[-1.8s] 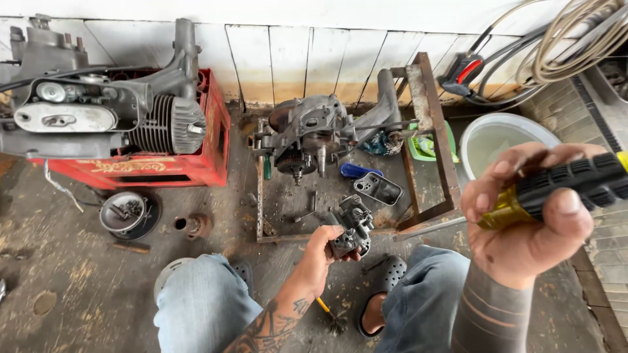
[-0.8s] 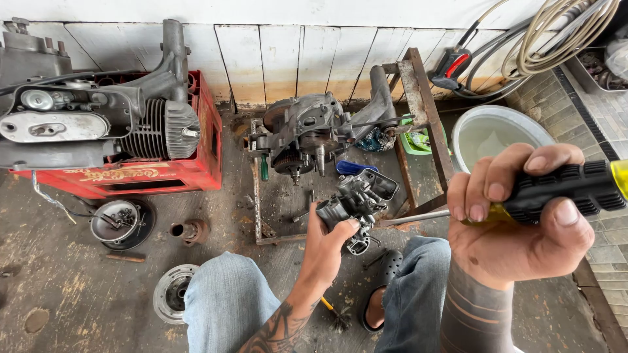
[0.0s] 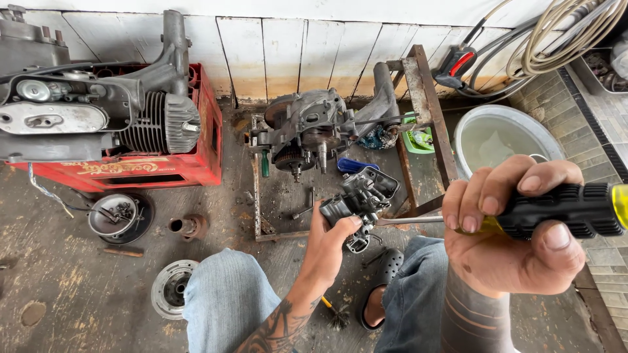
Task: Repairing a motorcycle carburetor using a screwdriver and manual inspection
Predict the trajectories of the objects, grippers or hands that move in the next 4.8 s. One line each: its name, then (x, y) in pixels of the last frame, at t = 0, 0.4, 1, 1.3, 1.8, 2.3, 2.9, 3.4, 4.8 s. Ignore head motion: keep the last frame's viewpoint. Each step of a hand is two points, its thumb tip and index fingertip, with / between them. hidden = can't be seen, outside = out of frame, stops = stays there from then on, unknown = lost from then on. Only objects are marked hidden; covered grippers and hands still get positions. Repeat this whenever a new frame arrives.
grey metal carburetor: (355, 203) (353, 202) (343, 202) (337, 202) (336, 202) (337, 199) stops
yellow and black screwdriver: (525, 213) (504, 209) (478, 204) (475, 206) (464, 203) (472, 196) (477, 212) (477, 217) (479, 224)
left hand: (352, 222)/(349, 207) (350, 220)/(347, 210) (343, 218)/(337, 208) (339, 217)/(333, 204) (337, 216)/(331, 203) (338, 214)/(332, 202) (344, 214)/(336, 201) (343, 211)/(336, 202) (344, 214)/(337, 206)
right hand: (553, 224)/(533, 188) (563, 228)/(515, 174) (517, 212)/(515, 165) (521, 209)/(544, 142) (523, 220)/(515, 125) (511, 210)/(553, 123) (503, 212)/(583, 176) (504, 214)/(572, 177) (493, 234)/(550, 198)

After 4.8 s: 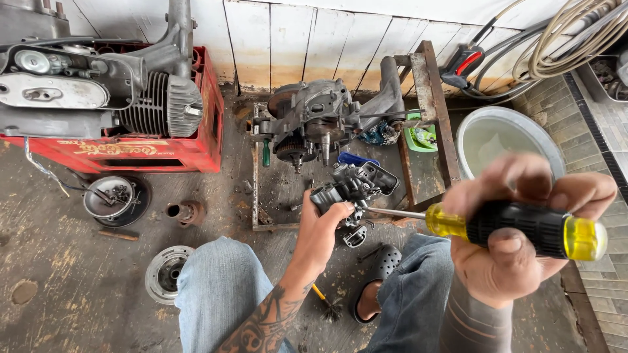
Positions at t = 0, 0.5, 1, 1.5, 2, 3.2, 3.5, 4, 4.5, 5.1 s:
yellow and black screwdriver: (489, 225) (488, 220) (486, 222) (484, 223) (482, 223) (467, 212) (472, 211) (471, 209) (468, 211) (478, 226)
right hand: (505, 235)/(564, 202) (509, 219)/(563, 179) (497, 220)/(561, 205) (517, 220)/(570, 204) (496, 227)/(565, 194) (511, 221)/(526, 182) (566, 246)/(544, 157) (556, 220)/(517, 165) (508, 222)/(529, 178) (498, 229)/(551, 198)

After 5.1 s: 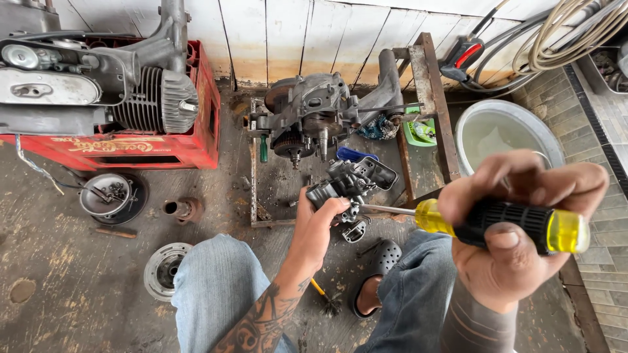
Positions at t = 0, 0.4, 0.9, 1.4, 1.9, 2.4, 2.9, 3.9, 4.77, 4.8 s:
grey metal carburetor: (339, 188) (339, 187) (338, 187) (340, 189) (338, 187) (337, 188) (337, 189) (335, 190) (323, 194) (322, 194)
yellow and black screwdriver: (476, 222) (465, 216) (467, 212) (460, 216) (457, 212) (455, 210) (447, 208) (447, 210) (432, 203) (428, 202)
left hand: (341, 204)/(334, 196) (341, 203)/(334, 195) (340, 202)/(333, 198) (341, 204)/(333, 193) (338, 200)/(332, 193) (339, 203)/(333, 195) (336, 202)/(331, 194) (335, 203)/(330, 196) (320, 207)/(317, 201) (318, 207)/(315, 201)
right hand: (496, 225)/(551, 193) (488, 235)/(550, 192) (505, 236)/(544, 185) (479, 241)/(526, 189) (478, 234)/(519, 184) (482, 230)/(509, 180) (481, 220)/(471, 179) (497, 237)/(487, 169) (483, 220)/(445, 172) (479, 220)/(440, 171)

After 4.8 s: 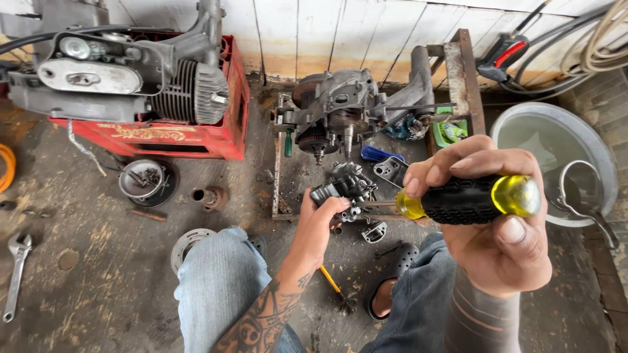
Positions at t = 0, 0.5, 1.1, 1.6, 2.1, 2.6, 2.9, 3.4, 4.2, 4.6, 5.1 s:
grey metal carburetor: (343, 189) (302, 195) (294, 196) (290, 197) (290, 195) (284, 196) (284, 195) (285, 194) (309, 203) (312, 204) (315, 203)
yellow and black screwdriver: (449, 201) (379, 183) (346, 197) (343, 197) (355, 187) (355, 180) (353, 185) (367, 186) (379, 205) (383, 205) (397, 203)
left hand: (339, 203)/(337, 197) (298, 210)/(297, 200) (290, 210)/(290, 197) (286, 210)/(286, 201) (286, 207)/(288, 201) (284, 208)/(282, 200) (283, 208)/(284, 201) (283, 206)/(284, 203) (306, 212)/(303, 209) (310, 216)/(306, 208) (311, 211)/(311, 210)
right hand: (504, 223)/(465, 169) (453, 183)/(407, 136) (373, 214)/(384, 160) (372, 217)/(372, 167) (402, 195)/(378, 143) (389, 189)/(375, 147) (385, 199)/(377, 155) (409, 191)/(394, 162) (416, 226)/(407, 187) (420, 216)/(418, 208) (423, 222)/(435, 194)

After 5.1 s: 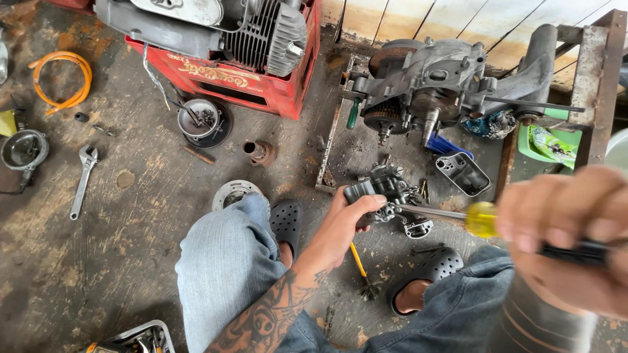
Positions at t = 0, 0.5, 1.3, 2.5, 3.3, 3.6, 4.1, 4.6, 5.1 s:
grey metal carburetor: (379, 192) (371, 181) (367, 178) (377, 180) (376, 182) (377, 183) (377, 184) (352, 183) (360, 188)
yellow and black screwdriver: (520, 228) (434, 224) (414, 231) (437, 225) (436, 226) (438, 221) (438, 220) (488, 213) (402, 253)
left hand: (375, 200)/(370, 198) (372, 206)/(361, 173) (371, 208)/(349, 164) (368, 206)/(359, 175) (371, 207)/(363, 176) (373, 200)/(365, 178) (372, 199)/(366, 180) (348, 182)/(350, 185) (354, 192)/(358, 190)
right hand: (549, 261)/(599, 236) (396, 236)/(399, 199) (377, 223)/(398, 193) (395, 230)/(400, 188) (395, 231)/(398, 194) (397, 227)/(399, 191) (395, 226)/(400, 189) (496, 197)/(498, 190) (421, 254)/(416, 256)

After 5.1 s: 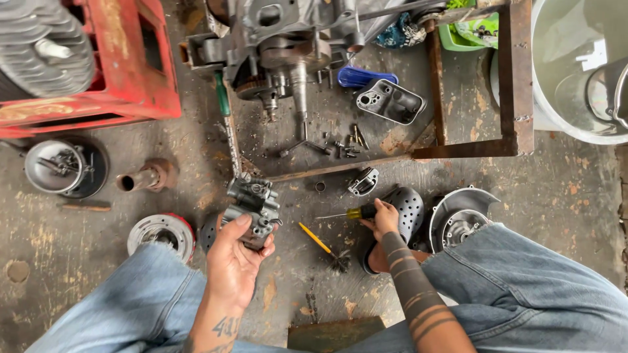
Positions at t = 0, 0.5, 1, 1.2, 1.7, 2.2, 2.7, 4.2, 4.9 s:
grey metal carburetor: (252, 208) (269, 201) (264, 205) (255, 208) (252, 213) (241, 228) (231, 242) (257, 196) (276, 158)
yellow and black screwdriver: (357, 213) (355, 206) (350, 195) stops
small dark wrench: hidden hidden (390, 195) (393, 194) (390, 159) (375, 157) hidden (339, 107) outside
left hand: (243, 221)/(253, 209) (267, 210)/(263, 202) (269, 207)/(255, 206) (256, 209)/(246, 210) (247, 223)/(248, 214) (237, 241)/(236, 227) (223, 255)/(223, 237) (249, 234)/(257, 175) (198, 188)/(259, 134)
right hand: (379, 199)/(376, 201) (367, 208)/(376, 202) (400, 185)/(404, 182) (401, 178)/(401, 179) (389, 159)/(391, 156) (366, 157)/(369, 156) (389, 147)/(388, 143) (350, 106)/(342, 96) (554, 310)/(620, 315)

